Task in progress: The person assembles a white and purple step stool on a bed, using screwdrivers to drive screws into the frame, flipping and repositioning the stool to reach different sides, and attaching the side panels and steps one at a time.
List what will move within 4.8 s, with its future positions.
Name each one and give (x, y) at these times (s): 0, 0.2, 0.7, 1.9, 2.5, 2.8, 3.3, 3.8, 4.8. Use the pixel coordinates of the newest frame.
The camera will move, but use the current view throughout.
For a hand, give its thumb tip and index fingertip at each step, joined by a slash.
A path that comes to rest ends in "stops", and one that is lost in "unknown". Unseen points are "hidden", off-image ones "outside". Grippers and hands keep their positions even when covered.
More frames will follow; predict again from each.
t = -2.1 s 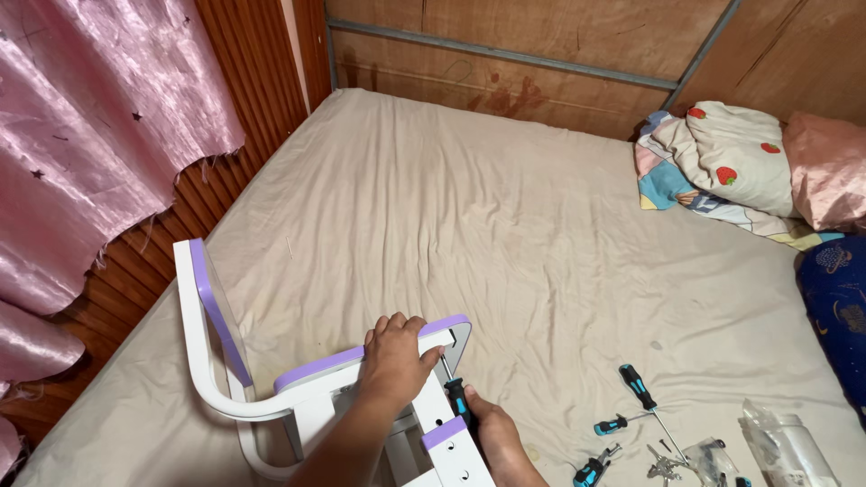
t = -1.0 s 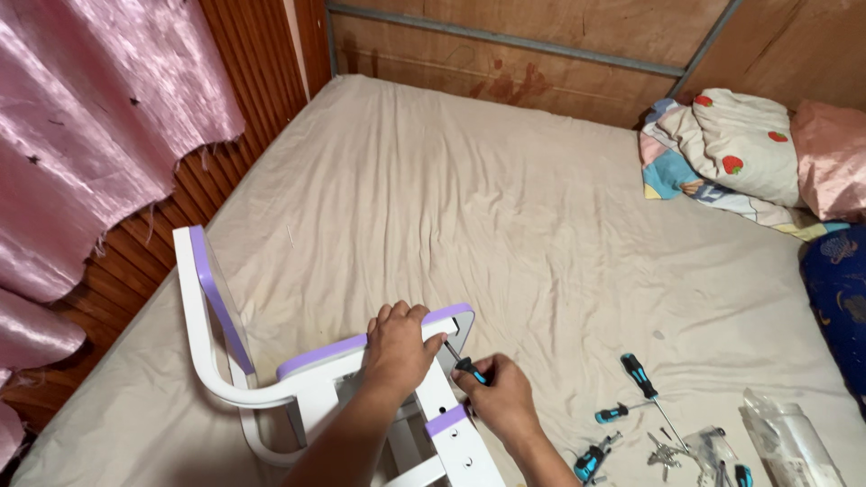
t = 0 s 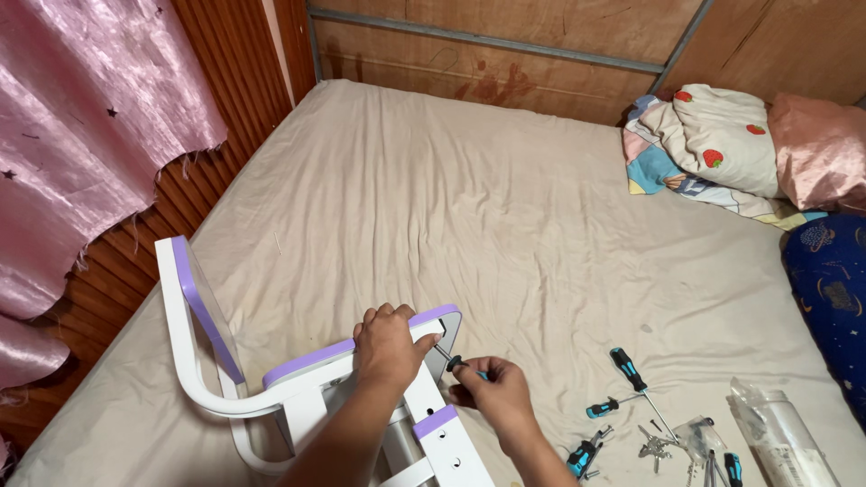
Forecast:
black and teal screwdriver: (459, 365) (460, 355) (454, 380) (458, 383) (461, 375) (460, 378) (454, 366) (452, 362) (458, 375)
right hand: (459, 363)/(460, 368) (458, 361)/(470, 365) (461, 359)/(450, 386) (455, 357)/(447, 382) (458, 353)/(452, 377) (457, 354)/(451, 380) (445, 364)/(453, 378) (444, 359)/(459, 372) (455, 355)/(453, 378)

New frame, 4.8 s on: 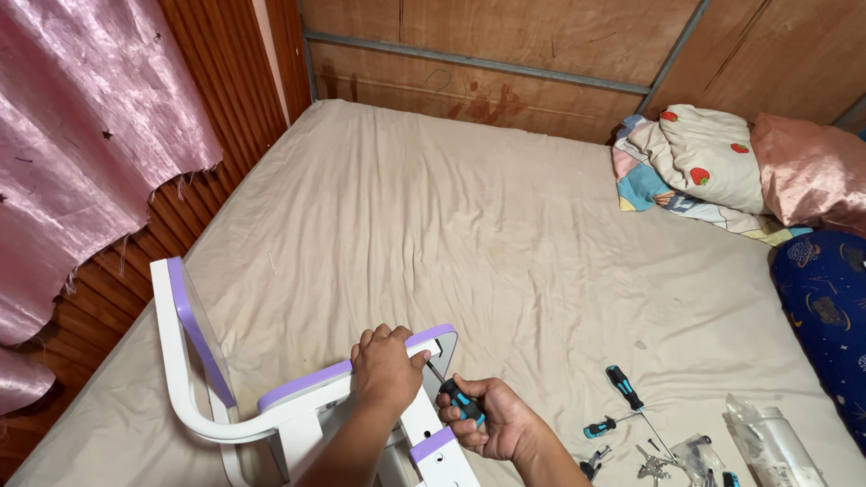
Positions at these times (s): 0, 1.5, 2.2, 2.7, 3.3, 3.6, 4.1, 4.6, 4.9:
white and purple chair-like stool: (349, 436) (347, 437) (346, 433) (339, 443) (348, 472) (340, 477) (380, 389) (391, 398) (391, 389)
black and teal screwdriver: (456, 396) (448, 384) (471, 429) outside outside outside outside outside outside
left hand: (426, 356)/(410, 340) (426, 355)/(407, 339) (428, 359)/(407, 336) (425, 369)/(403, 348) outside outside (329, 372)/(372, 389) (393, 261)/(409, 288) (312, 402)/(321, 392)
right hand: (453, 376)/(451, 399) (445, 376)/(446, 405) (474, 404)/(463, 439) outside outside outside outside outside outside

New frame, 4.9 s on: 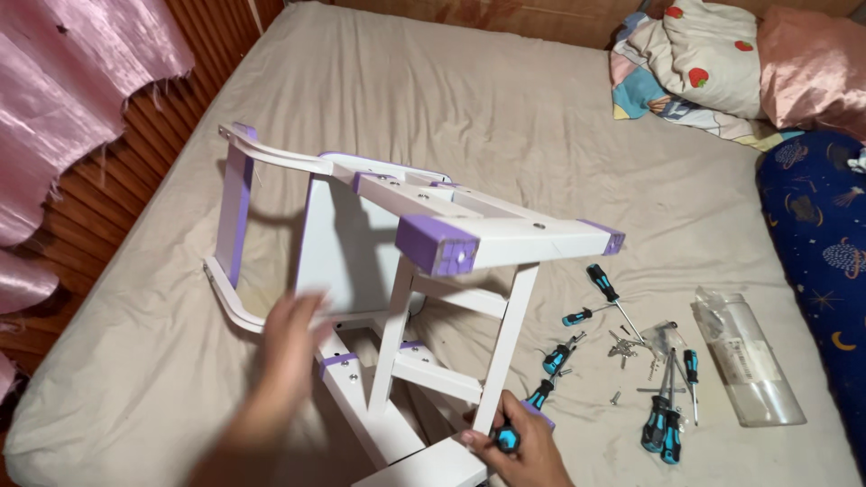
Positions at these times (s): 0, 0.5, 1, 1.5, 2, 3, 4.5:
white and purple chair-like stool: (386, 284) (382, 247) (402, 225) (408, 211) (403, 204) (402, 192) (412, 194)
black and teal screwdriver: (509, 436) (512, 369) (547, 266) (551, 257) (564, 257) (557, 321) (584, 466)
left hand: (312, 295)/(320, 289) (317, 483)/(306, 471) (380, 407)/(372, 386) (350, 366)/(342, 358) (354, 306)/(320, 302) (367, 268)/(345, 274) (382, 199)/(337, 178)
right hand: (462, 438)/(481, 416) (478, 360)/(501, 365) (511, 258)/(528, 270) (518, 246)/(532, 264) (539, 237)/(549, 253) (583, 293)/(565, 283) (592, 435)/(587, 437)

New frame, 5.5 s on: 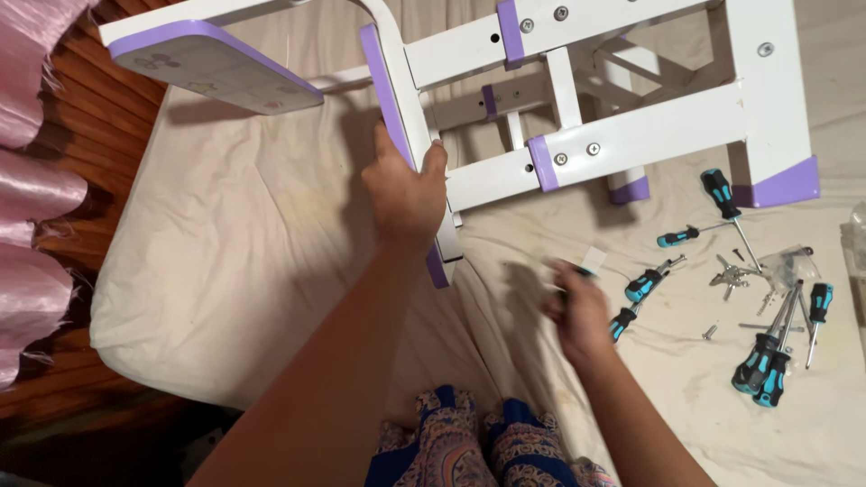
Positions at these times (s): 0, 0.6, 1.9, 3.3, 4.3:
white and purple chair-like stool: (501, 115) (485, 121) (486, 107) stops
black and teal screwdriver: (575, 277) (471, 126) (453, 121) (435, 115) (436, 112)
left hand: (439, 148)/(408, 131) (422, 169)/(353, 120) (424, 159)/(361, 100) (389, 160)/(362, 112) (431, 165)/(366, 112)
right hand: (566, 271)/(558, 271) (444, 130)/(442, 121) (431, 110)/(411, 119) (416, 102)/(411, 123) (418, 101)/(415, 131)

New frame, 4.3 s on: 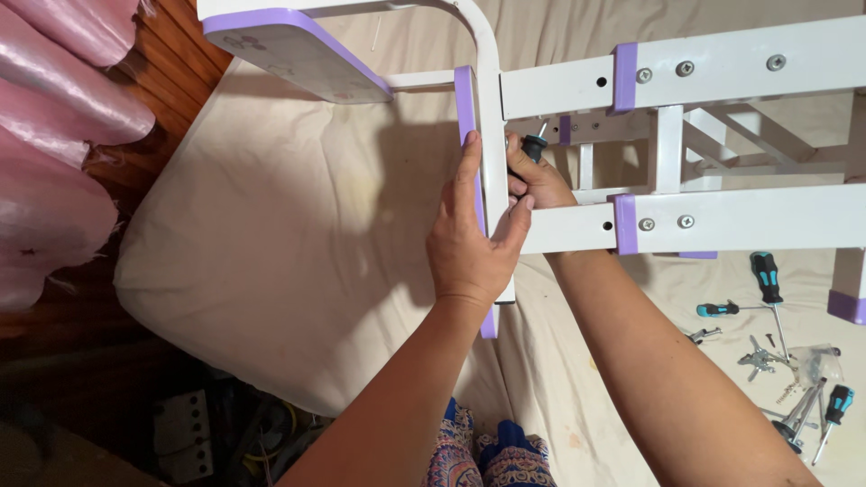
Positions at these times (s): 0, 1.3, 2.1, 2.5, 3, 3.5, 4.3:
white and purple chair-like stool: (602, 156) (604, 154) (599, 155) (599, 158) (590, 163) stops
black and teal screwdriver: (532, 149) (549, 204) (634, 161) (580, 316) (600, 162) (579, 158) (572, 153)
left hand: (520, 206)/(469, 139) (512, 156)/(471, 151) (511, 158)/(459, 152) (510, 167)/(455, 154) (502, 170)/(446, 155) (503, 169)/(452, 158) (500, 170)/(449, 164)
right hand: (515, 134)/(504, 163) (571, 183)/(544, 195) (627, 180)/(647, 146) (578, 337)/(588, 304) (618, 182)/(610, 142) (586, 183)/(595, 145) (614, 164)/(608, 127)

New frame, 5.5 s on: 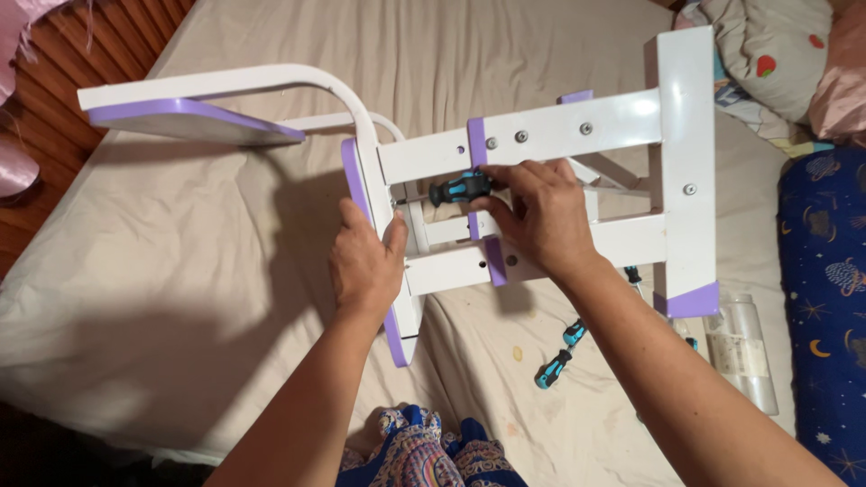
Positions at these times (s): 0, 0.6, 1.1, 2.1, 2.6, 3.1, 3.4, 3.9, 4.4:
white and purple chair-like stool: (467, 207) (464, 213) (459, 215) (461, 214) (463, 216) (461, 221) stops
right hand: (477, 205)/(489, 175) (477, 226)/(495, 214) (471, 201)/(485, 189) (466, 192)/(485, 203) (475, 200)/(485, 194) (473, 204)/(487, 192) (479, 204)/(486, 193) (460, 186)/(474, 208) (471, 207)/(481, 198)

